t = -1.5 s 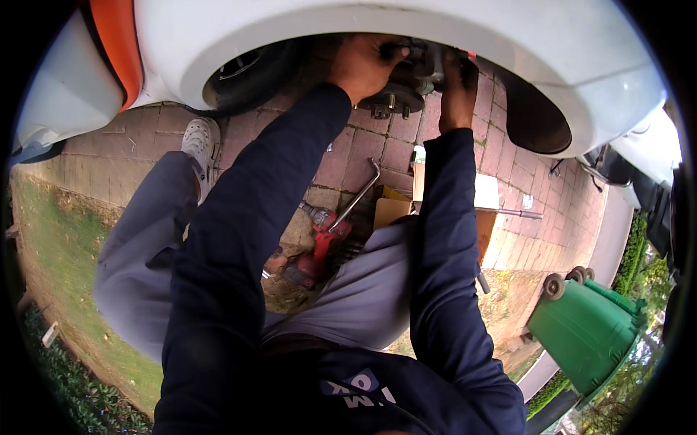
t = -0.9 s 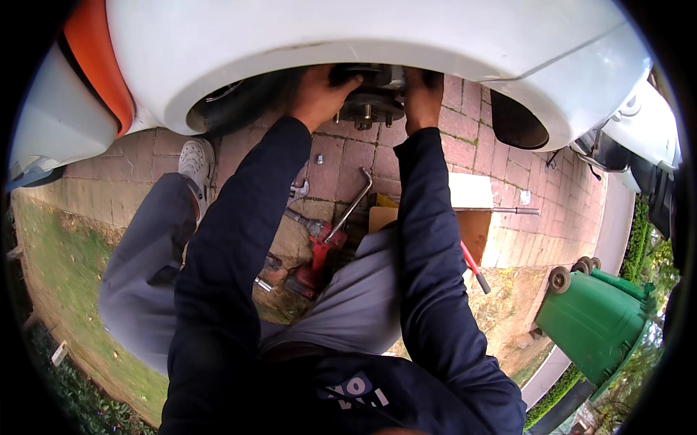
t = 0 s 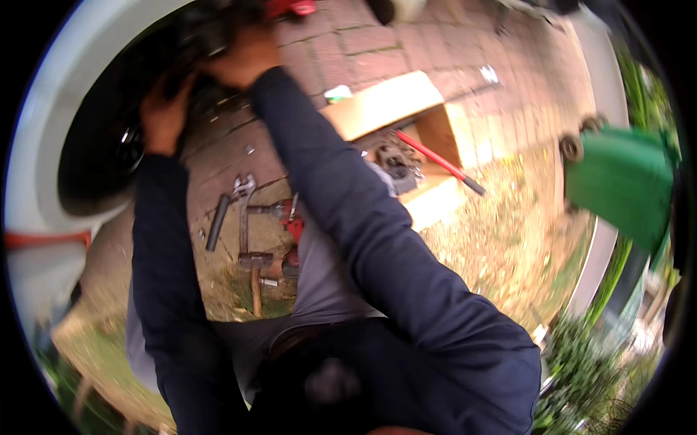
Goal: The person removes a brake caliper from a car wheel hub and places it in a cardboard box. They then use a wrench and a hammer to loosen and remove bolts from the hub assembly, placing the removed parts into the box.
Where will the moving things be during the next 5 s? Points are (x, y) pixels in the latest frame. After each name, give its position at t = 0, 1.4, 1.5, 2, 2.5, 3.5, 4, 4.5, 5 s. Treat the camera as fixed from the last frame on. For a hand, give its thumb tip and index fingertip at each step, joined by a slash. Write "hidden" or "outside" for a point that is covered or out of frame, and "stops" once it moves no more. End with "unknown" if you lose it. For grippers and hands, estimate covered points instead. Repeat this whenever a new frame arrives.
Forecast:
rusty brake caliper: (393, 163) (429, 155) (415, 155) (387, 184) stops
grey metal brake caliper: (207, 33) (245, 38) stops
small metal bolt: hidden hidden hidden hidden hidden hidden hidden (338, 248) (280, 255)
left hand: (190, 76)/(180, 68) (176, 59)/(164, 57) (177, 57)/(165, 56) (184, 56)/(174, 48) (179, 79)/(179, 53) (122, 304)/(112, 286) (131, 295)/(118, 275) (321, 274)/(324, 246) (270, 263)/(261, 250)
right hand: (195, 68)/(233, 16) (440, 154)/(443, 140) (425, 155)/(428, 146) (410, 180)/(411, 176) (403, 178)/(404, 165) (397, 170)/(400, 166) (406, 169)/(407, 164) (335, 260)/(340, 233) (278, 232)/(297, 197)

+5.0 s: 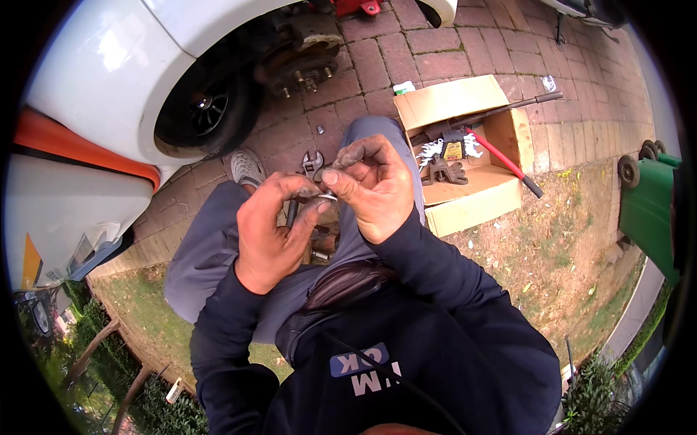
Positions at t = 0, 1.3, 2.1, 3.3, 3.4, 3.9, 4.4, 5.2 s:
rusty brake caliper: (445, 172) (437, 161) (428, 169) (471, 160) stops
wrench set in holder: (451, 148) (451, 148) (451, 148) (454, 144) (452, 148) (460, 147) (536, 220) (471, 247)
left hand: (318, 204)/(311, 189) (255, 38)/(239, 33) (251, 29)/(254, 28) (239, 39)/(239, 36) (255, 36)/(256, 31) (262, 36)/(266, 34) (254, 35)/(254, 33) (271, 26)/(274, 22)
right hand: (327, 176)/(348, 154) (435, 158)/(442, 150) (435, 172)/(431, 167) (440, 171)/(440, 165) (448, 163)/(445, 150) (487, 147)/(483, 140) (542, 233)/(545, 231) (484, 165)/(487, 159)

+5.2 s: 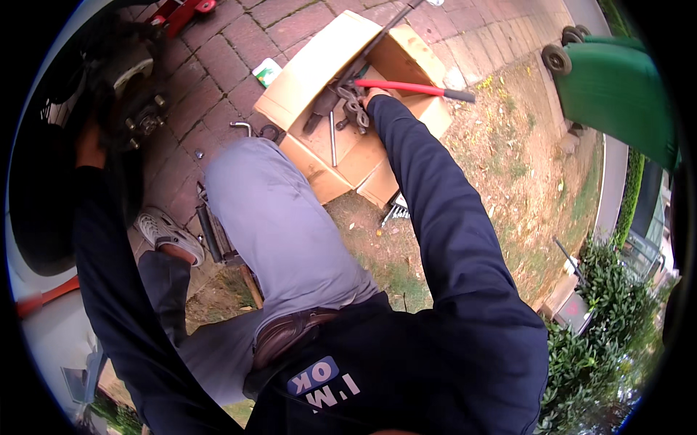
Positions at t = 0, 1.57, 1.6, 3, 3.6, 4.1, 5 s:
red-handled bolt cutter: (351, 80) (351, 80) (351, 80) (351, 80) (351, 80) (351, 80) (333, 82)
left hand: (90, 109)/(94, 101) (80, 118)/(82, 117) (80, 119)/(82, 118) (83, 130)/(90, 123) (75, 133)/(80, 126) (76, 132)/(79, 127) (86, 118)/(82, 113)
right hand: (366, 107)/(366, 100) (200, 181)/(196, 158) (207, 181)/(202, 160) (343, 131)/(346, 122) (339, 130)/(340, 123) (308, 131)/(306, 124) (297, 106)/(313, 93)

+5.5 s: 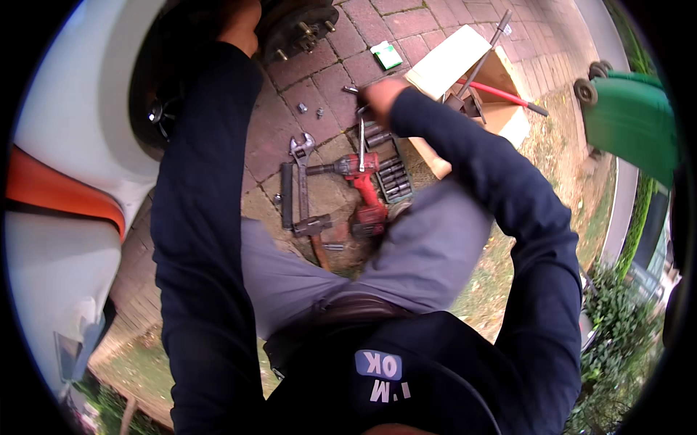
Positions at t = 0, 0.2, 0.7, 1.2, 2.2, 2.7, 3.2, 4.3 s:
left hand: outside outside outside (265, 6)/(261, 2) (266, 11)/(262, 2) (263, 13)/(259, 3) (258, 13)/(254, 2) (225, 16)/outside
right hand: (373, 117)/(375, 106) (343, 137)/(347, 130) (343, 27)/(375, 11) outside (295, 2)/outside (298, 3)/outside (297, 11)/outside (295, 12)/outside

